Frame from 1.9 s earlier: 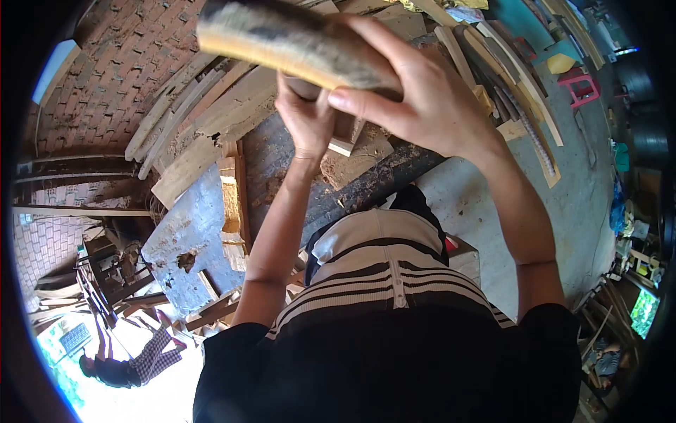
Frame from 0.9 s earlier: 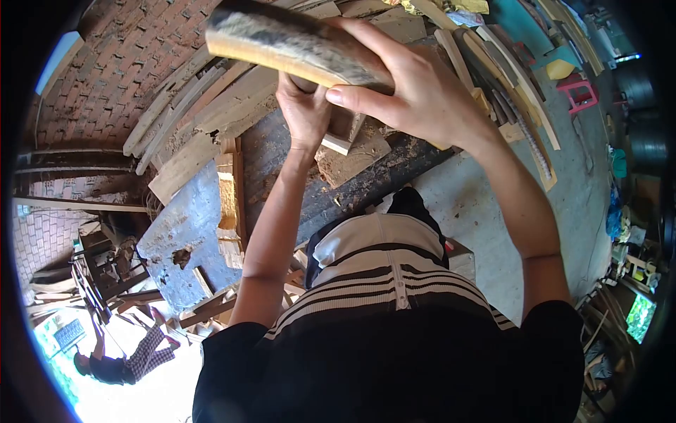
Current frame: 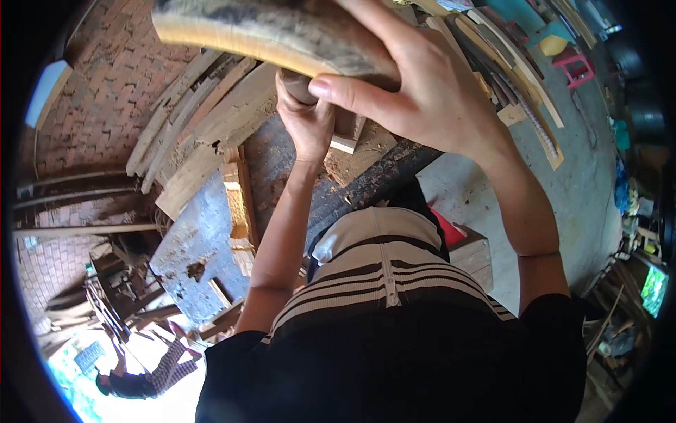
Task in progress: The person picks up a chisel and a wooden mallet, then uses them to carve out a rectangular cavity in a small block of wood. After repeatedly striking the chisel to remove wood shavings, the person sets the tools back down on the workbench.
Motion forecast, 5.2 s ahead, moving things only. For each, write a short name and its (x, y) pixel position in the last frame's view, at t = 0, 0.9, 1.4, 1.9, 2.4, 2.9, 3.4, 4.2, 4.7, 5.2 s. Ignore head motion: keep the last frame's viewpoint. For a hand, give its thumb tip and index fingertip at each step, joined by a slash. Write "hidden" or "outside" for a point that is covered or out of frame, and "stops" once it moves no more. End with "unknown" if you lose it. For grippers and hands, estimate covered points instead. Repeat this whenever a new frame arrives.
chisel with dark wooden handle: (302, 90) (306, 103) (281, 89) (307, 76) (297, 93) (296, 76) (315, 75) (289, 80) (302, 58) (321, 57)
yellow wooden club mallet: (306, 44) (308, 63) (336, 47) (395, 32) (304, 56) (364, 43) (330, 14) (391, 53) (426, 57) (422, 51)
left hand: (340, 84)/(305, 66) (338, 84)/(306, 72) (311, 65)/(284, 62) (340, 54)/(310, 52) (328, 68)/(290, 56) (321, 50)/(297, 53) (345, 57)/(313, 46) (311, 50)/(287, 56) (315, 26)/(307, 35) (355, 29)/(343, 39)
right hand: (324, 98)/(322, 12) (335, 97)/(321, 27) (348, 94)/(342, 32) (372, 32)/outside (321, 88)/(311, 24) (370, 76)/(371, 19) (336, 54)/outside (397, 85)/(399, 38) (429, 87)/(430, 57) (426, 82)/(428, 53)

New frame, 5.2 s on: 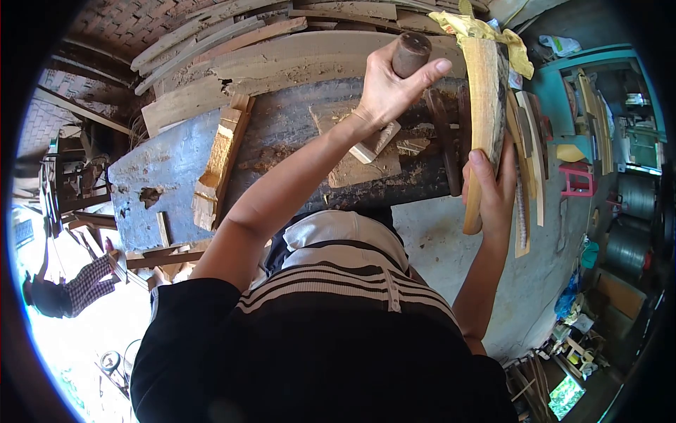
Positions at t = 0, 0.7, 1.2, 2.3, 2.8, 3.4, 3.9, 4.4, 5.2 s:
chisel with dark wooden handle: (401, 72) (436, 126) (443, 132) (444, 131) (415, 86) (436, 140) (433, 140) (389, 75) (433, 135)
yellow wooden club mallet: (485, 122) (570, 154) (564, 154) (508, 133) (510, 132) (516, 135) (537, 148) (514, 141) (530, 141)
left hand: (449, 71)/(428, 69) (465, 134)/(457, 115) (465, 143)/(461, 121) (465, 141)/(459, 120) (447, 98)/(440, 89) (458, 149)/(453, 130) (459, 151)/(451, 132) (420, 72)/(406, 74) (458, 145)/(451, 126)
right hand: (476, 150)/(486, 124) (569, 184)/(557, 143) (513, 179)/(529, 148) (492, 172)/(525, 141) (484, 173)/(514, 138) (495, 180)/(523, 146) (492, 181)/(519, 152) (493, 174)/(517, 146) (499, 183)/(534, 153)

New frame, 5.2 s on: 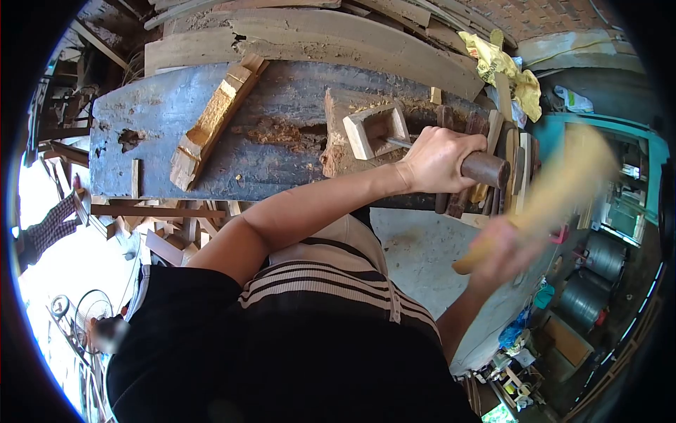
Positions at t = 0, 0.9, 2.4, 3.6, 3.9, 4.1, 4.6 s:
chisel with dark wooden handle: (456, 160) (445, 132) (446, 170) (443, 165) (440, 86) (442, 110) (449, 145)
yellow wooden club mallet: (547, 199) (562, 214) (550, 213) (509, 185) (529, 194) (527, 195) (525, 176)
left hand: (477, 177)/(476, 157) (468, 149)/(466, 127) (462, 184)/(463, 167) (459, 180)/(465, 161) (475, 105)/(461, 97) (474, 123)/(468, 112) (474, 158)/(471, 140)
right hand: (512, 227)/(544, 208) (526, 238)/(552, 210) (492, 226)/(532, 203) (478, 226)/(523, 200) (489, 225)/(526, 204) (490, 226)/(529, 205) (495, 214)/(532, 188)

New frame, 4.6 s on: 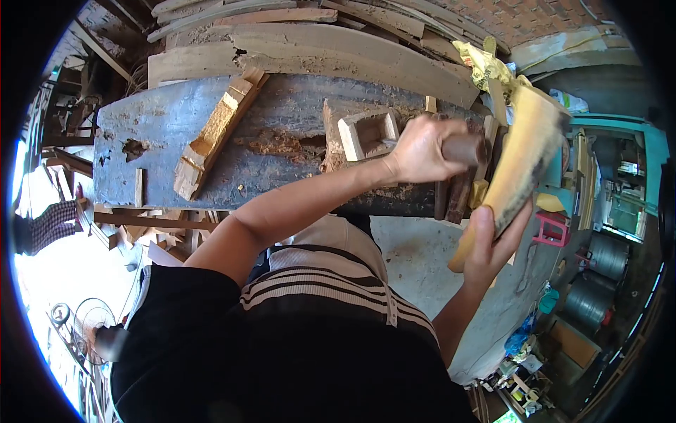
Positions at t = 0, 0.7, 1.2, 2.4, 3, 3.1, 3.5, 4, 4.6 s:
chisel with dark wooden handle: (441, 146) (415, 88) (444, 127) (444, 139) (408, 83) (419, 90) (440, 123) (445, 143) (405, 73)
yellow wooden club mallet: (515, 169) (513, 175) (528, 175) (502, 149) (506, 192) (516, 200) (537, 206) (535, 173) (505, 171)
left hand: (466, 157)/(462, 140) (437, 92)/(417, 60) (453, 141)/(460, 106) (459, 152)/(469, 122) (438, 84)/(413, 53) (450, 97)/(427, 62) (464, 142)/(465, 111) (452, 161)/(465, 137) (426, 84)/(407, 60)
right hand: (488, 207)/(523, 181) (484, 205)/(514, 183) (499, 202)/(519, 179) (484, 180)/(521, 151) (485, 211)/(499, 194) (494, 216)/(507, 196) (505, 221)/(529, 199) (501, 199)/(536, 168) (485, 198)/(506, 174)

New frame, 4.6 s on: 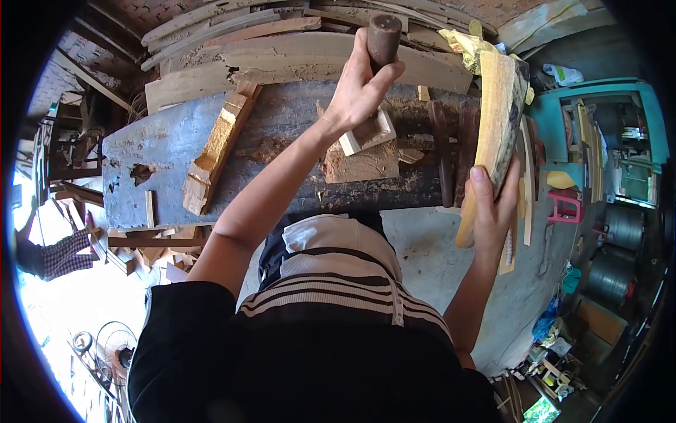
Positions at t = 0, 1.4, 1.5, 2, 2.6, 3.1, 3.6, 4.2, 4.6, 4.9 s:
chisel with dark wooden handle: (380, 60) (385, 71) (390, 76) (387, 95) (390, 74) (402, 85) (397, 83) (395, 75) (405, 87) (408, 94)
yellow wooden club mallet: (495, 137) (506, 299) (531, 313) (551, 302) (544, 280) (508, 312) (501, 307) (512, 140) (450, 59) (461, 67)
left hand: (402, 67)/(381, 48) (410, 77)/(389, 55) (413, 83)/(395, 58) (407, 102)/(390, 70) (412, 89)/(398, 60) (420, 99)/(408, 72) (414, 94)/(402, 66) (418, 84)/(405, 51) (427, 102)/(422, 67) (427, 106)/(422, 69)
right hand: (478, 167)/(498, 141) (488, 298)/(496, 301) (514, 309)/(521, 313) (537, 294)/(540, 298) (526, 276)/(533, 278) (503, 305)/(500, 310) (493, 298)/(489, 301) (492, 159)/(506, 150) (454, 92)/(483, 48) (464, 99)/(488, 59)

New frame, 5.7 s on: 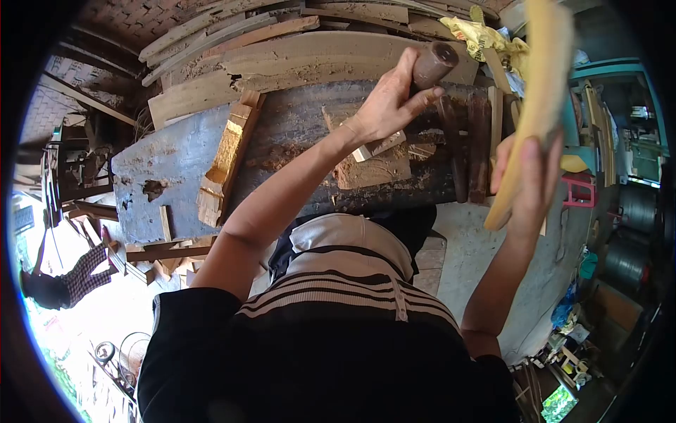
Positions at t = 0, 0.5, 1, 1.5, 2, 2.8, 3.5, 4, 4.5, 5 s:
chisel with dark wooden handle: (417, 82) (426, 93) (418, 83) (443, 128) (393, 55) (448, 127) (388, 62) (439, 117) (418, 70) (429, 96)
yellow wooden club mallet: (537, 111) (479, 84) (507, 129) (531, 115) (524, 132) (513, 125) (527, 141) (498, 105) (521, 122) (556, 128)
left hand: (443, 95)/(426, 62) (448, 109)/(439, 74) (440, 97)/(430, 70) (456, 149)/(464, 114) (428, 64)/(409, 40) (458, 146)/(467, 113) (419, 63)/(398, 43) (457, 135)/(455, 101) (445, 88)/(432, 59) (448, 109)/(437, 80)
right hand: (534, 135)/(538, 104) (477, 112)/(502, 66) (498, 156)/(511, 125) (532, 148)/(551, 114) (511, 160)/(531, 130) (508, 167)/(537, 130) (508, 170)/(521, 142) (509, 146)/(532, 107) (502, 157)/(529, 122) (543, 162)/(550, 130)

